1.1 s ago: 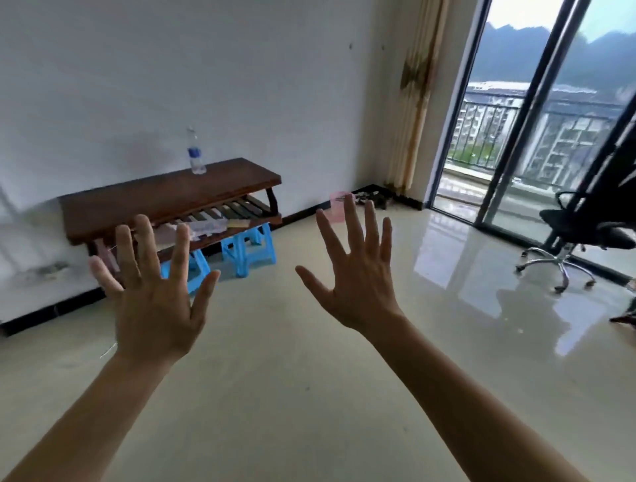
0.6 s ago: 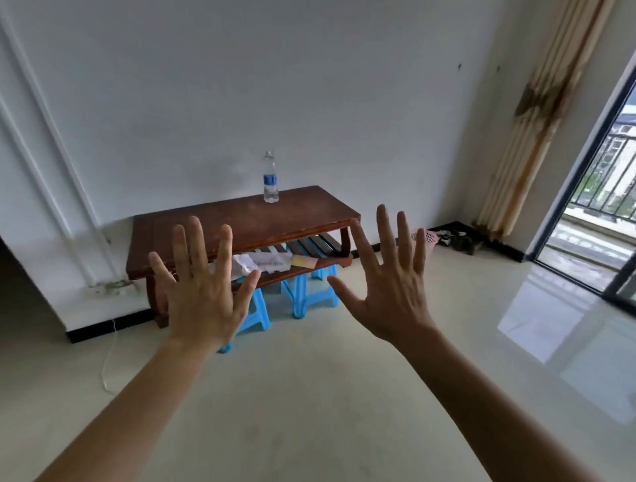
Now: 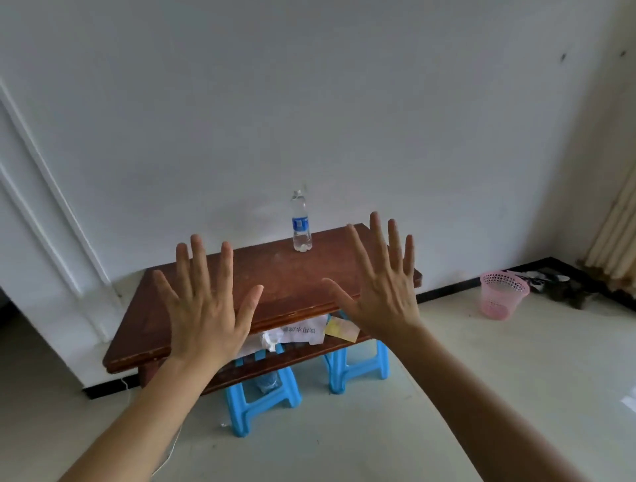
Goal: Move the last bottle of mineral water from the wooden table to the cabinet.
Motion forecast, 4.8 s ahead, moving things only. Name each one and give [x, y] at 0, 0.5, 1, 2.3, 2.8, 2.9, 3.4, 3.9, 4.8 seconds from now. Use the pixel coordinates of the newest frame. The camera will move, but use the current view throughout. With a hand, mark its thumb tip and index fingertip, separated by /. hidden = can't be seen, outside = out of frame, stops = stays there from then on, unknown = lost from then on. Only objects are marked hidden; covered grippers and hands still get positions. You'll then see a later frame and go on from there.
clear water bottle with blue label: [301, 224] [301, 224] [301, 224] [267, 258] [272, 269] [271, 270] [277, 275] [283, 284] [412, 311]
left hand: [254, 288]/[222, 244] [264, 236]/[244, 217] [288, 211]/[277, 198] [235, 244]/[233, 248] [266, 262]/[253, 250] [265, 264]/[252, 252] [267, 268]/[258, 255] [267, 279]/[268, 262] [379, 305]/[397, 288]
right hand: [325, 277]/[351, 222] [300, 234]/[311, 203] [307, 210]/[320, 189] [268, 254]/[267, 244] [274, 265]/[265, 241] [274, 264]/[265, 242] [281, 266]/[274, 250] [287, 276]/[283, 257] [415, 332]/[428, 297]

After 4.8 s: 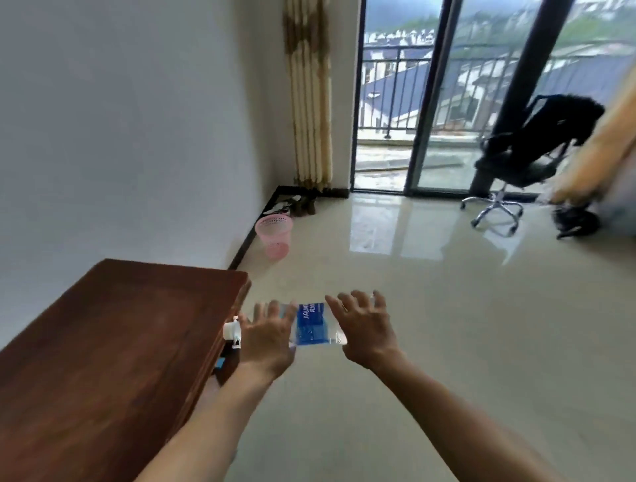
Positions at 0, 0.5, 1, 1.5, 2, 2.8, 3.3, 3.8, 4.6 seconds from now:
clear water bottle with blue label: [308, 324] [550, 272] outside hidden hidden hidden hidden hidden hidden
left hand: [290, 358]/[290, 319] [496, 300]/[523, 260] outside unknown
right hand: [351, 350]/[332, 302] [587, 327]/[586, 277] outside unknown

